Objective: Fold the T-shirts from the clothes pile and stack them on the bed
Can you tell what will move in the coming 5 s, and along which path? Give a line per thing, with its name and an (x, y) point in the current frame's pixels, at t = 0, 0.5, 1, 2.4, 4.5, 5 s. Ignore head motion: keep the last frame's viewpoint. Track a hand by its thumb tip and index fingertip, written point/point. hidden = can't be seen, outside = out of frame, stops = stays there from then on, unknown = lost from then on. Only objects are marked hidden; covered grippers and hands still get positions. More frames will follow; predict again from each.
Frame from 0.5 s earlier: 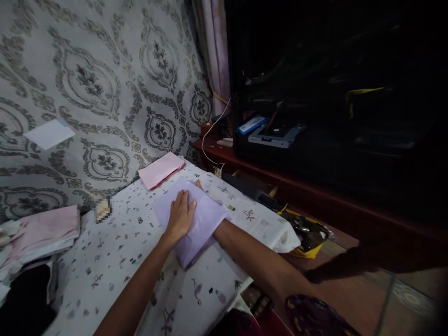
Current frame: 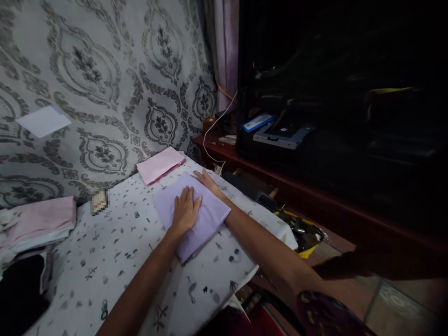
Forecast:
lavender T-shirt: (193, 214) (190, 213) (183, 212) (185, 218) (196, 211) (174, 240)
left hand: (199, 196)/(193, 187) (207, 204)/(202, 191) (222, 242)/(225, 232) (182, 263)/(177, 264) unknown

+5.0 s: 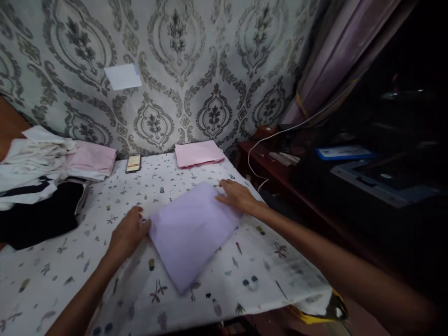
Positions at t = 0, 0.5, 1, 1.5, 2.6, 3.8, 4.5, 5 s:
lavender T-shirt: (195, 231) (195, 230) (192, 231) (197, 226) (201, 151) (196, 149) stops
pink T-shirt with cartoon print: (92, 158) (92, 158) (92, 158) (92, 158) (92, 158) (92, 158) (99, 156) (30, 136)
left hand: (153, 217)/(151, 213) (179, 223)/(165, 208) (153, 225)/(148, 226) (172, 230)/(170, 225) (183, 150)/(180, 146) (95, 193)/(99, 182) (90, 139)/(85, 137) outside
right hand: (214, 197)/(214, 191) (189, 197)/(188, 188) (205, 193)/(210, 191) (210, 194)/(212, 196) (217, 145)/(217, 144) (190, 170)/(188, 171) (168, 192)/(163, 190) (165, 192)/(163, 189)

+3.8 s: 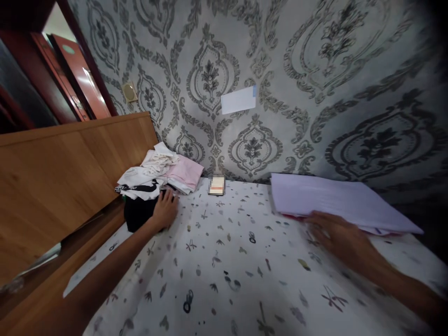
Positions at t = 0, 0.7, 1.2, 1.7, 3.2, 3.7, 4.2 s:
pink T-shirt with cartoon print: (186, 173) (190, 173) (156, 151) (157, 154) outside (221, 264) (313, 204)
left hand: (180, 210)/(185, 199) (188, 157)/(185, 155) (134, 117)/(135, 115) (139, 95)/(145, 111) unknown
right hand: (305, 230)/(298, 227) (259, 249)/(251, 240) (257, 248)/(252, 239) (237, 245)/(236, 233) outside outside unknown

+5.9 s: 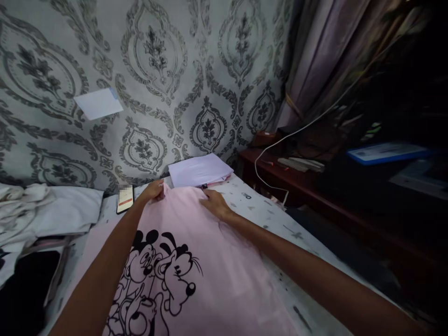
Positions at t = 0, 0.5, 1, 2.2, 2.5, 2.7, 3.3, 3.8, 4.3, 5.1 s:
pink T-shirt with cartoon print: (178, 271) (181, 251) (177, 276) (180, 291) (178, 289) (181, 296) (172, 296) (171, 285) (171, 282) (174, 273)
left hand: (166, 187)/(165, 188) (153, 162)/(156, 165) (165, 187)/(166, 177) (227, 249)/(226, 243) outside outside (137, 258)/(137, 241) (121, 244)/(127, 233) (107, 226)/(113, 218) outside
right hand: (202, 201)/(200, 201) (213, 192)/(205, 178) (227, 197)/(223, 188) outside/(267, 312) outside outside (157, 252)/(155, 237) (155, 217)/(154, 209) (157, 218)/(157, 218) (151, 213)/(147, 211)

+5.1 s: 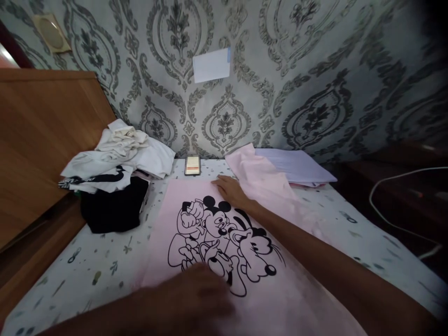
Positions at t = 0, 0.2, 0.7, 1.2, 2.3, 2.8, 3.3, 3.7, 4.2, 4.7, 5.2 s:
pink T-shirt with cartoon print: (238, 247) (231, 260) (231, 260) (231, 260) (231, 260) (231, 260) (231, 260) (231, 260) (231, 247) (239, 252) (236, 280)
left hand: (220, 318)/(237, 301) (218, 211)/(218, 198) (178, 191)/(177, 182) (183, 213)/(186, 200) outside outside (198, 281)/(211, 262) (176, 201)/(177, 195) (180, 184)/(183, 181) (177, 182)/(176, 184) (167, 210)/(171, 211)
right hand: (218, 186)/(212, 183) (220, 189)/(213, 182) (201, 207)/(201, 197) outside outside outside (293, 302)/(282, 265) (305, 213)/(297, 213) (245, 140)/(246, 142) (299, 127)/(304, 127) outside

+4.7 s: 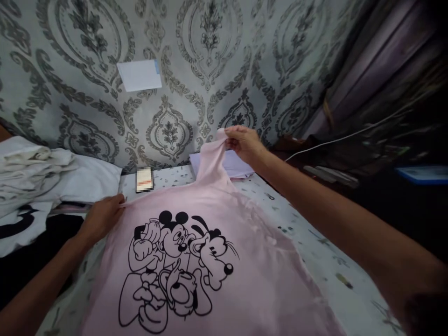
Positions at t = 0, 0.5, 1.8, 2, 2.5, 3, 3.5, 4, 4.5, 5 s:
pink T-shirt with cartoon print: (196, 266) (199, 297) (201, 291) (197, 298) (197, 291) (207, 300) (196, 309) (194, 313) (212, 324) (204, 312)
left hand: (121, 207)/(120, 209) (110, 247)/(118, 245) (115, 227)/(111, 230) (112, 224)/(110, 227) (108, 254)/(115, 246) (135, 233)/(136, 227) (129, 238)/(122, 222) (249, 267)/(265, 255) (224, 269)/(212, 263) outside/(219, 323)
right hand: (222, 134)/(225, 134) (311, 321)/(293, 319) (241, 196)/(243, 200) (243, 195)/(243, 197) (251, 216)/(256, 223) (233, 207)/(230, 200) (238, 206)/(235, 196) (272, 275)/(273, 266) outside (294, 324)/(284, 311)

